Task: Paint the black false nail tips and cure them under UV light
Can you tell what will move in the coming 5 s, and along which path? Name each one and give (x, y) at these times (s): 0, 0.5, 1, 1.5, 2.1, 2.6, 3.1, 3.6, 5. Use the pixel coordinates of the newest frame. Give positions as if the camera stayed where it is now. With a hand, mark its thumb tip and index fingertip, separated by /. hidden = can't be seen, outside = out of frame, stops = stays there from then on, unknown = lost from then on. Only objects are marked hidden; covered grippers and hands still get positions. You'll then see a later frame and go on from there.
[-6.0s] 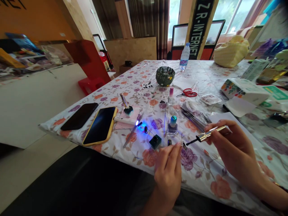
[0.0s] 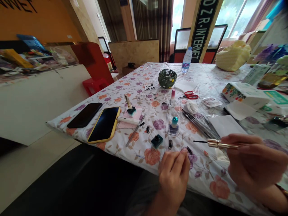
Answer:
gold-handled nail polish brush: (220, 144) (218, 135) (216, 135) (214, 136) (214, 136) (213, 136) (213, 136) (213, 136) (198, 139)
black false nail tip on a clear holder: (189, 151) (190, 149) (183, 151) stops
left hand: (186, 157)/(189, 154) (189, 157)/(191, 153) (183, 161)/(182, 153) (168, 183)/(172, 173) (126, 123)/(133, 118) (128, 126)/(136, 123) (127, 128)/(136, 123) (127, 127)/(135, 121) (184, 157)/(183, 151)
right hand: (225, 154)/(238, 153) (225, 141)/(240, 136) (224, 140)/(240, 136) (221, 142)/(237, 137) (223, 142)/(236, 137) (221, 141)/(233, 136) (221, 142)/(233, 136) (222, 142)/(234, 137) (203, 136)/(201, 131)

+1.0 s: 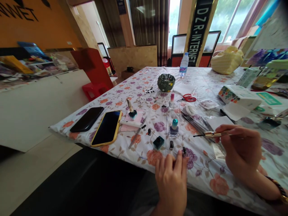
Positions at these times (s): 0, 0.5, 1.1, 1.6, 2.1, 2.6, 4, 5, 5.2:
gold-handled nail polish brush: (214, 134) (212, 135) (212, 136) (211, 135) (211, 135) (211, 135) (197, 139) (201, 139) (201, 142)
left hand: (184, 160)/(183, 153) (171, 181)/(174, 172) (129, 125)/(135, 120) (131, 129)/(138, 126) (129, 130)/(138, 126) (130, 129)/(137, 124) (185, 156)/(184, 151) stops
right hand: (221, 139)/(234, 134) (218, 141)/(231, 135) (220, 141)/(231, 136) (218, 140)/(228, 135) (218, 141)/(228, 135) (219, 141)/(229, 136) (202, 136)/(200, 132) (206, 138)/(206, 130) (206, 141)/(205, 133)

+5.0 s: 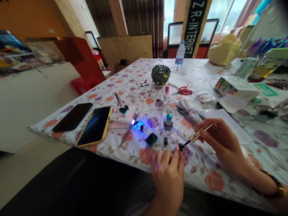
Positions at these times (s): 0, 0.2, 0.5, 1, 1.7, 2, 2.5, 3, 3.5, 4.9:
gold-handled nail polish brush: (197, 136) (196, 139) (198, 139) (214, 131) (216, 141) (215, 143) (214, 135) (214, 137) (209, 138) (212, 140)
black false nail tip on a clear holder: (181, 147) (181, 147) (182, 148) (189, 154) (192, 156) (191, 153) (189, 151) stops
left hand: (179, 153)/(180, 150) (179, 154)/(180, 149) (179, 154)/(180, 149) (185, 160)/(189, 153) (190, 160)/(194, 155) (190, 160)/(196, 154) (190, 159)/(194, 154) (191, 156)/(194, 157) (191, 155)/(193, 158) (190, 156)/(191, 154)
right hand: (202, 134)/(202, 126) (201, 137)/(200, 128) (203, 137)/(204, 129) (225, 128)/(230, 120) (229, 136)/(235, 129) (228, 139)/(234, 131) (228, 133)/(232, 125) (215, 132)/(221, 126) (208, 133)/(214, 128) (211, 134)/(218, 129)

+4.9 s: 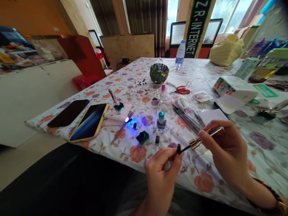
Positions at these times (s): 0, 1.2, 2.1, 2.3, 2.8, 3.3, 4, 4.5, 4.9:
gold-handled nail polish brush: (200, 140) (202, 136) (200, 133) (205, 133) (207, 139) (203, 141) (203, 140) (206, 139) (204, 140)
black false nail tip on a clear holder: (179, 149) (177, 148) (178, 148) (180, 150) (186, 151) stops
right hand: (200, 134)/(208, 128) (203, 129)/(210, 126) (202, 128)/(208, 124) (207, 127)/(214, 123) (205, 131)/(212, 127) (200, 134)/(206, 130) (200, 132)/(206, 128) (202, 132)/(210, 128) (202, 133)/(209, 128)

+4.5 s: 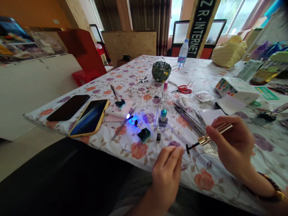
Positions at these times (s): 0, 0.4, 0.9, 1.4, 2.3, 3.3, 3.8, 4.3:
gold-handled nail polish brush: (209, 137) (207, 139) (209, 138) (207, 140) (208, 138) (207, 135) (206, 130) (203, 135)
right hand: (205, 130)/(213, 126) (204, 131)/(212, 127) (206, 131)/(213, 127) (204, 133)/(212, 130) (205, 132)/(215, 123) (206, 128)/(214, 120) (206, 123)/(212, 117) (203, 127)/(207, 120)

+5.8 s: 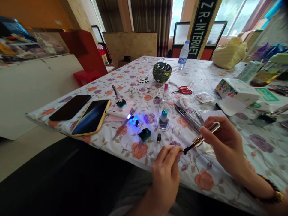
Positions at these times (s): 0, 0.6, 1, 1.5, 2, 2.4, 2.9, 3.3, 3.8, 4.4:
gold-handled nail polish brush: (202, 138) (202, 138) (206, 133) (205, 136) (202, 136) (207, 132) (199, 137) (195, 140) (198, 136) (208, 133)
black false nail tip on a clear holder: (186, 151) (186, 150) (185, 151) (182, 145) (180, 144) (179, 143) (174, 141) (172, 141) (172, 141) (181, 148)
left hand: (176, 154)/(185, 151) (176, 154)/(185, 151) (176, 154)/(184, 151) (178, 153)/(181, 150) (178, 152)/(181, 151) (178, 151)/(180, 150) (173, 149)/(173, 147) (171, 148)/(172, 146) (171, 148)/(171, 147) (173, 154)/(178, 150)
right hand: (201, 130)/(205, 125) (201, 130)/(205, 124) (205, 124)/(210, 119) (207, 131)/(210, 129) (201, 130)/(206, 131) (209, 125)/(213, 124) (203, 142)/(208, 137) (199, 147)/(205, 139) (202, 141)/(209, 131) (211, 128)/(217, 121)

